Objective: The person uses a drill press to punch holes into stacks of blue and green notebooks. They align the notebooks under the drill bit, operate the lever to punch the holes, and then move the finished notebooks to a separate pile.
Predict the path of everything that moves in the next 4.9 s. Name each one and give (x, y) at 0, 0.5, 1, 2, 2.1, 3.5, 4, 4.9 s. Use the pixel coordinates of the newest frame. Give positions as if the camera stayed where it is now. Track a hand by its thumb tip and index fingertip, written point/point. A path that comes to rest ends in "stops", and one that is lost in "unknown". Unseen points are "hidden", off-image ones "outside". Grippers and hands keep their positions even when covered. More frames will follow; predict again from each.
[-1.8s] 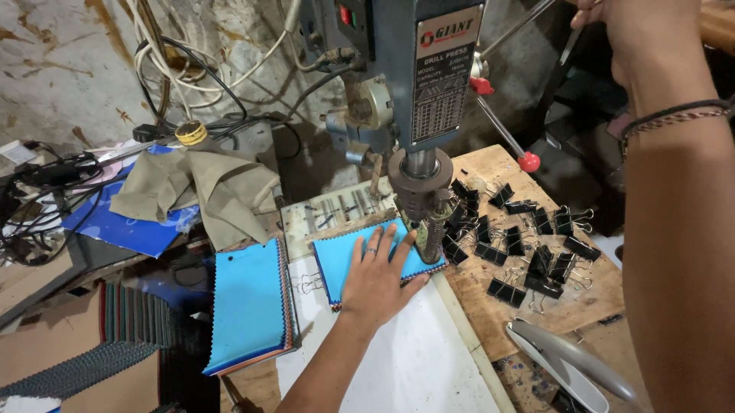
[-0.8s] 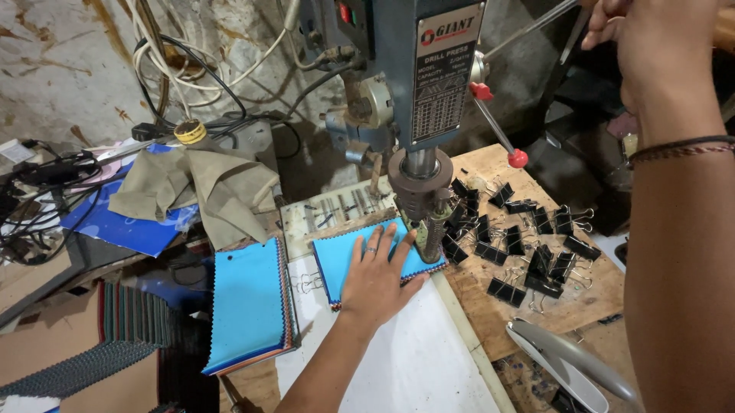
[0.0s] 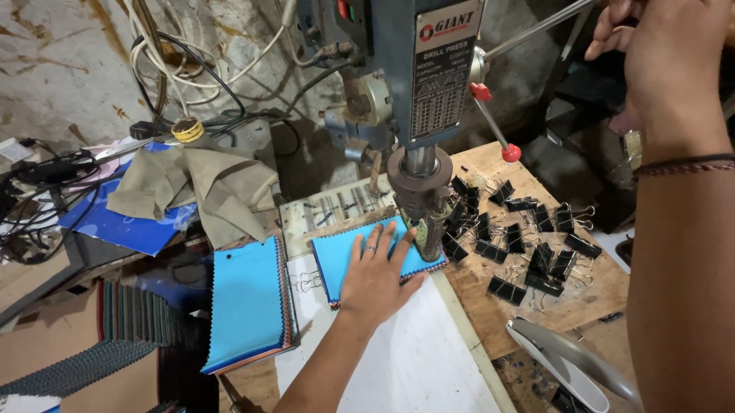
right hand: (621, 6)/(614, 17) outside/(621, 18) (659, 4)/(640, 31) (657, 7)/(616, 45) (660, 6)/(618, 44) outside/(638, 16) outside/(644, 19) outside

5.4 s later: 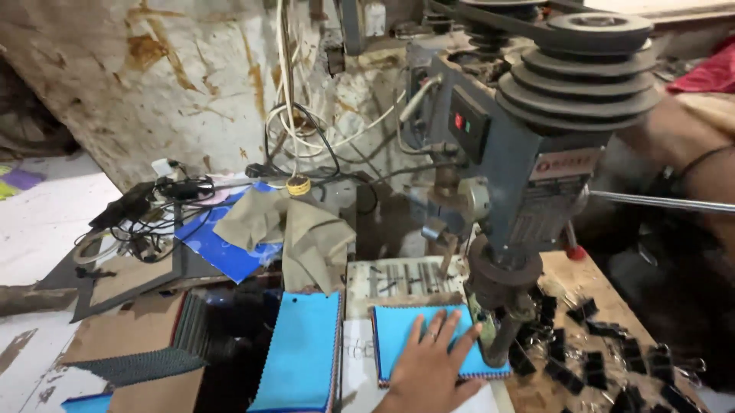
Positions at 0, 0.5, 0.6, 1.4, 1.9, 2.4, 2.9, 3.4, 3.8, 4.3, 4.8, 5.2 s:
clipped swatch notebook with blue and green faces: (438, 342) (435, 345) (434, 344) (442, 383) outside outside outside outside outside outside outside outside
left hand: (488, 381)/(482, 326) (484, 387)/(479, 323) (481, 393)/(470, 323) outside/(467, 405) outside outside outside outside outside outside outside outside
right hand: (663, 102)/(658, 91) (596, 258)/(585, 267) (613, 274)/(613, 298) outside outside outside outside outside outside outside outside outside

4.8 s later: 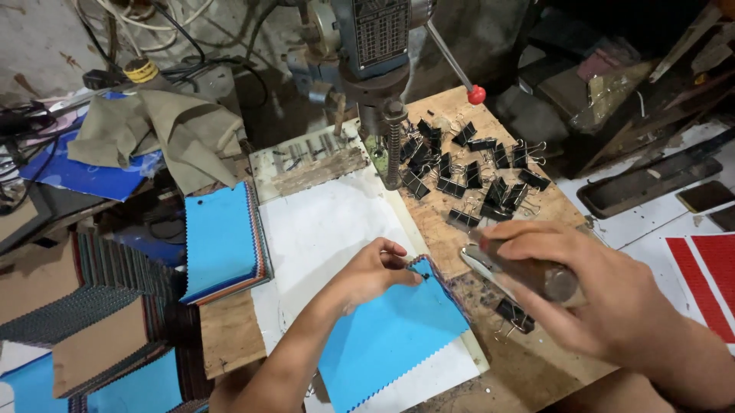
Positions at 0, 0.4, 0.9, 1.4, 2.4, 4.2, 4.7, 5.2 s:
clipped swatch notebook with blue and green faces: (390, 333) (391, 336) (395, 339) (405, 346) (377, 331) (365, 286) (353, 204) (349, 198)
awl with brown wooden handle: (523, 266) (483, 241) (437, 244) stops
left hand: (419, 279)/(406, 258) (421, 285)/(405, 261) (412, 313)/(388, 280) (375, 366)/(345, 320) outside/(332, 383) unknown
right hand: (506, 287)/(500, 253) (493, 281)/(481, 267) (428, 299)/(419, 256) (438, 297)/(416, 264) (463, 345)/(435, 320) (427, 304)/(420, 285) (407, 218)/(400, 204) (400, 210)/(412, 196)

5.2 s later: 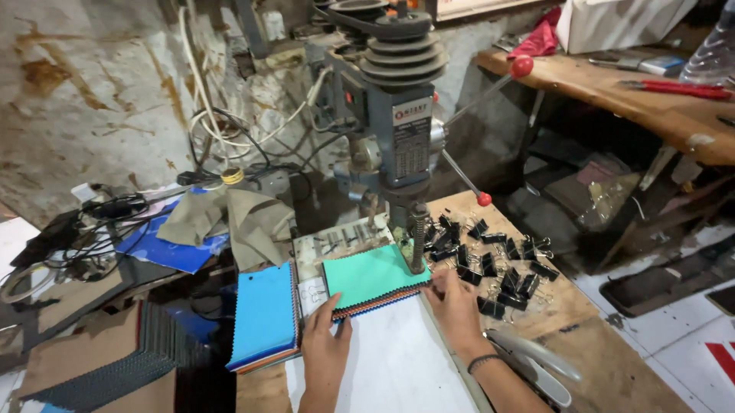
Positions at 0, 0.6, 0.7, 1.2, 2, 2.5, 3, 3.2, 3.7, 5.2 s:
drill press feed lever with red knobs: (440, 134) (440, 134) (440, 134) (440, 134) (440, 134) (440, 134) (440, 134) (440, 134) (449, 133) (459, 135)
left hand: (345, 320)/(337, 293) (347, 322)/(337, 295) (346, 322)/(337, 295) (350, 314)/(338, 292) (359, 317)/(345, 284) (356, 316)/(346, 284) (357, 313)/(347, 282) (361, 314)/(348, 281) (393, 303)/(365, 265) (392, 308)/(365, 267)
right hand: (422, 293)/(433, 281) (436, 292)/(436, 279) (430, 295)/(433, 278) (427, 292)/(430, 276) (424, 293)/(425, 280) (424, 292)/(425, 280) (432, 293)/(432, 277) (465, 268)/(463, 257) (498, 47)/(532, 91) (460, 192)/(473, 200)

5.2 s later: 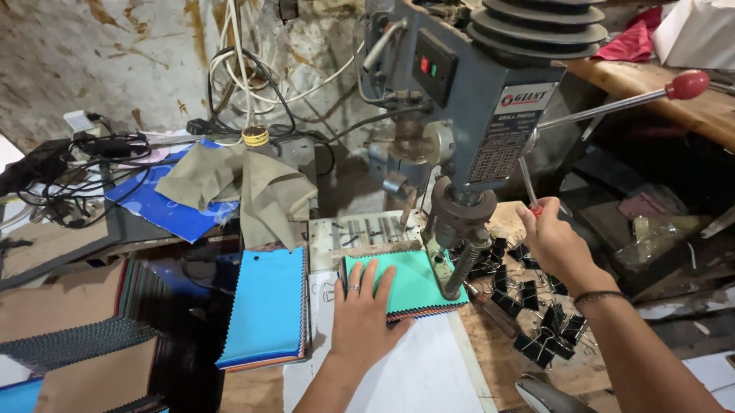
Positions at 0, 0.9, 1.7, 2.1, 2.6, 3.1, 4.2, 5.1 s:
left hand: (414, 320)/(392, 269) (412, 320)/(391, 269) (412, 320)/(390, 269) (413, 319)/(390, 269) (412, 321)/(390, 268) (412, 321)/(391, 268) (413, 322)/(391, 269) (417, 312)/(408, 269)
right hand: (524, 206)/(533, 217) (511, 195)/(522, 207) (505, 188)/(516, 197) (506, 186)/(516, 191) (501, 182)/(513, 188) (502, 184)/(513, 186) (505, 189)/(496, 192) (506, 194)/(501, 174)

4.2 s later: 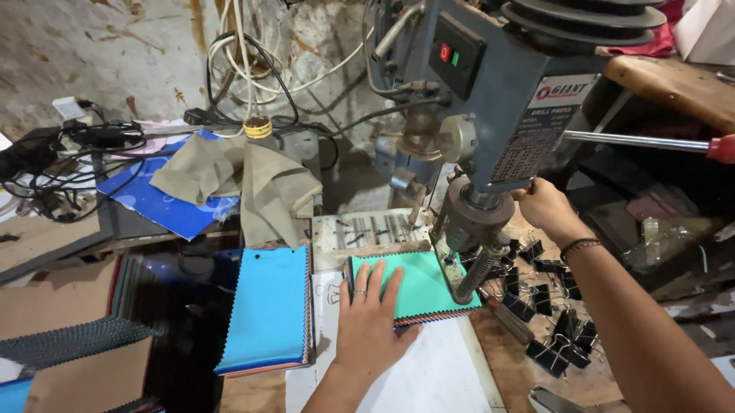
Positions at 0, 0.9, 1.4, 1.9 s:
clipped swatch notebook with blue and green faces: (412, 287) (429, 286) (406, 279) (406, 279)
drill press feed lever with red knobs: (562, 138) (543, 136) (541, 132) (567, 135)
left hand: (423, 326)/(400, 270) (431, 318)/(421, 272) (632, 210)/(648, 125) (624, 224)/(658, 130)
right hand: (521, 190)/(511, 192) (523, 194)/(516, 173) (561, 215)/(551, 186) (640, 41)/(611, 82)

